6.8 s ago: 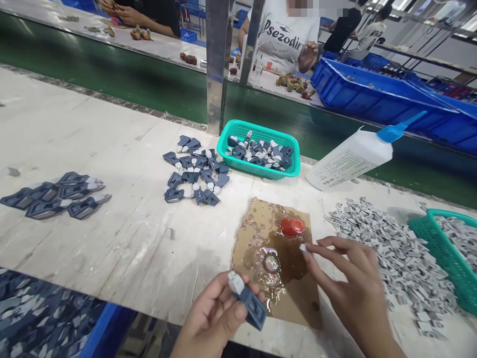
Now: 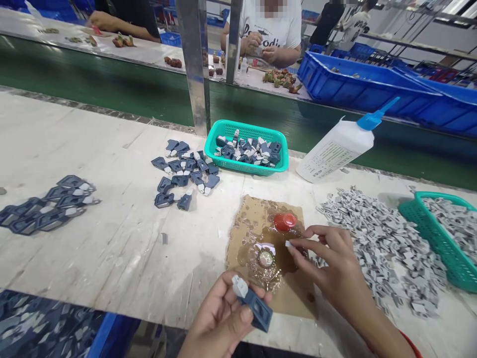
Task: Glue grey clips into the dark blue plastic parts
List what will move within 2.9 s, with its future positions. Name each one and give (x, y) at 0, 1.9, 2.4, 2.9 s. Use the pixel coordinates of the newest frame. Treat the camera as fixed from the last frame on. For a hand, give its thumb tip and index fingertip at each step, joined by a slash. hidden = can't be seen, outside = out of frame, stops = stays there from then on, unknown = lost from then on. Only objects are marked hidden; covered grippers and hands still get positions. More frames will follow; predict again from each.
dark blue plastic part: hidden hidden (67, 215) (48, 227)
glue-covered cardboard sheet with caps: (271, 255) (271, 255) (280, 280) (278, 278)
right hand: (302, 246)/(298, 243) (318, 286)/(310, 268) (331, 282)/(318, 267) (332, 272)/(327, 266)

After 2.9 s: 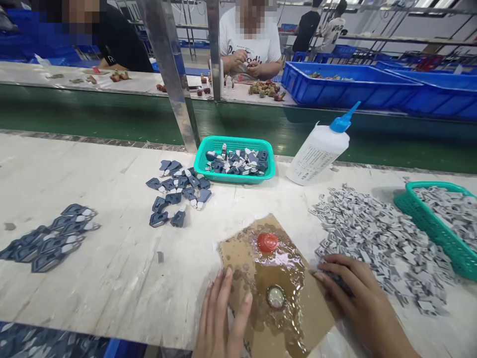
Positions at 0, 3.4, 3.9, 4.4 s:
glue-covered cardboard sheet with caps: (274, 288) (267, 271) stops
right hand: (326, 277)/(322, 271) (289, 254)/(287, 254) (286, 257)/(283, 257) (290, 258)/(289, 258)

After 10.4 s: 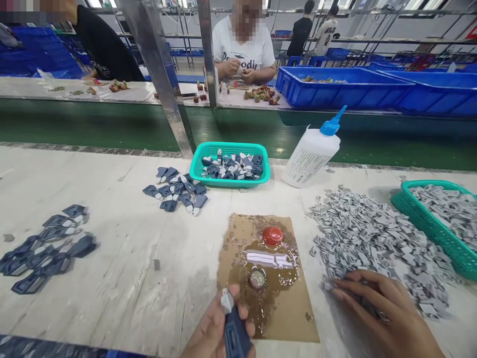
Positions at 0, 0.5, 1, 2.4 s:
dark blue plastic part: hidden (229, 335) hidden (233, 314)
small grey clip: (328, 286) (322, 285) (275, 264) (247, 314)
right hand: (343, 293)/(335, 282) (343, 302)/(324, 287) (283, 266)/(279, 264) (260, 317)/(247, 306)

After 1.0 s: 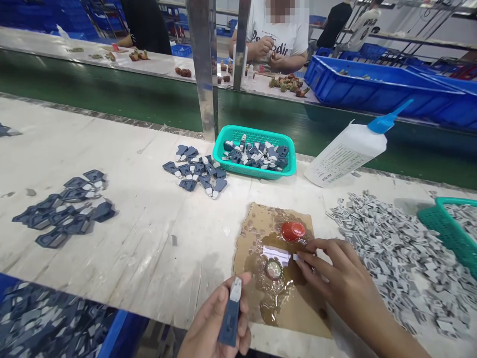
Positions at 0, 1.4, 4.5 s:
small grey clip: (296, 257) (273, 299) hidden
right hand: (306, 259)/(300, 257) (285, 304)/(276, 291) (353, 328)/(348, 312)

